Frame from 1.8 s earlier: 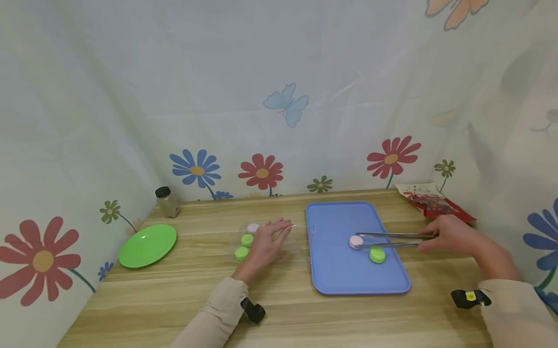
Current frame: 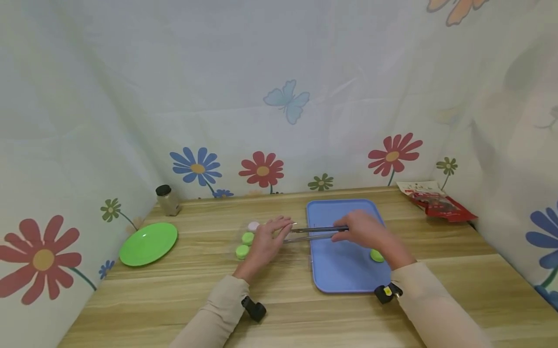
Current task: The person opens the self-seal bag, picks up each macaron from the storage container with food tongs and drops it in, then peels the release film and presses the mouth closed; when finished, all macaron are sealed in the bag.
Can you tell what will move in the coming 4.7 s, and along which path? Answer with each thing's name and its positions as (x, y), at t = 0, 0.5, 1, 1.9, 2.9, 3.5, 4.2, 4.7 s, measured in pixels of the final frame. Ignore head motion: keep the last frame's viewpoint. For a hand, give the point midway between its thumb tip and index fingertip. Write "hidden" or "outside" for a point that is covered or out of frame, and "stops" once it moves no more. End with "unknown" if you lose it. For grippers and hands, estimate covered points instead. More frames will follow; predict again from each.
metal food tongs: (318, 233) (302, 236) (300, 236) (314, 237) (409, 238) (419, 250) (403, 240) (353, 234)
green macaron: (377, 255) (377, 255) (377, 255) (377, 255) (377, 255) (380, 253) (361, 241) (314, 236)
right hand: (326, 233) (306, 235) (303, 236) (322, 236) (421, 239) (434, 246) (412, 240) (363, 234)

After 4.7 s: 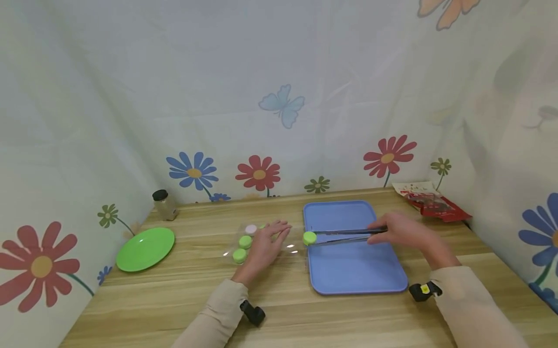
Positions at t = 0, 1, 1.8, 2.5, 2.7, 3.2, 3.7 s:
metal food tongs: (349, 236) (303, 240) (298, 244) (392, 203) (405, 204) (400, 223) (398, 225)
right hand: (359, 235) (304, 242) (301, 245) (399, 219) (406, 221) (398, 232) (384, 225)

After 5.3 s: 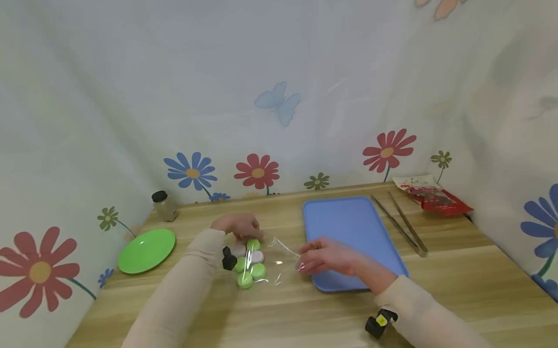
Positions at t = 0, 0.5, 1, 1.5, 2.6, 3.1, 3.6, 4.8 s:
clear self-seal bag: (268, 263) (266, 293) (267, 289) (267, 291) (267, 292) (270, 281) stops
pink macaron: (256, 257) (257, 293) (252, 283) stops
green macaron: (258, 272) (271, 295) (262, 283) stops
thin release film strip: hidden hidden (277, 239) (255, 247) (254, 247) hidden hidden (368, 227)
left hand: (254, 238) (243, 256) (239, 254) stops
right hand: (294, 253) (285, 240) (277, 223) (240, 240) (233, 236) unknown

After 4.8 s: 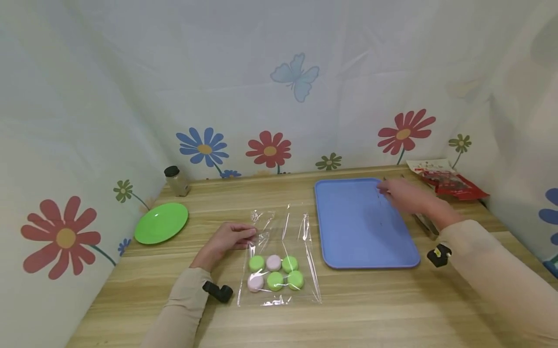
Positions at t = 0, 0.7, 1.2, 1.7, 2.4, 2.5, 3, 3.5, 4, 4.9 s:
pink macaron: (274, 263) (274, 263) (274, 263) (274, 263) (274, 263) (274, 263) (274, 263) (274, 263) (274, 263) (266, 246)
green macaron: (290, 264) (290, 264) (290, 264) (290, 264) (290, 264) (290, 264) (290, 264) (290, 264) (290, 264) (280, 244)
left hand: (251, 230) (247, 221) (246, 212) (244, 213) (241, 215) (240, 215) (244, 216) (244, 216) (241, 214) (236, 221)
right hand: (368, 194) (293, 213) (297, 208) (298, 207) (298, 211) (298, 211) (296, 212) (296, 211) (300, 212) (301, 222)

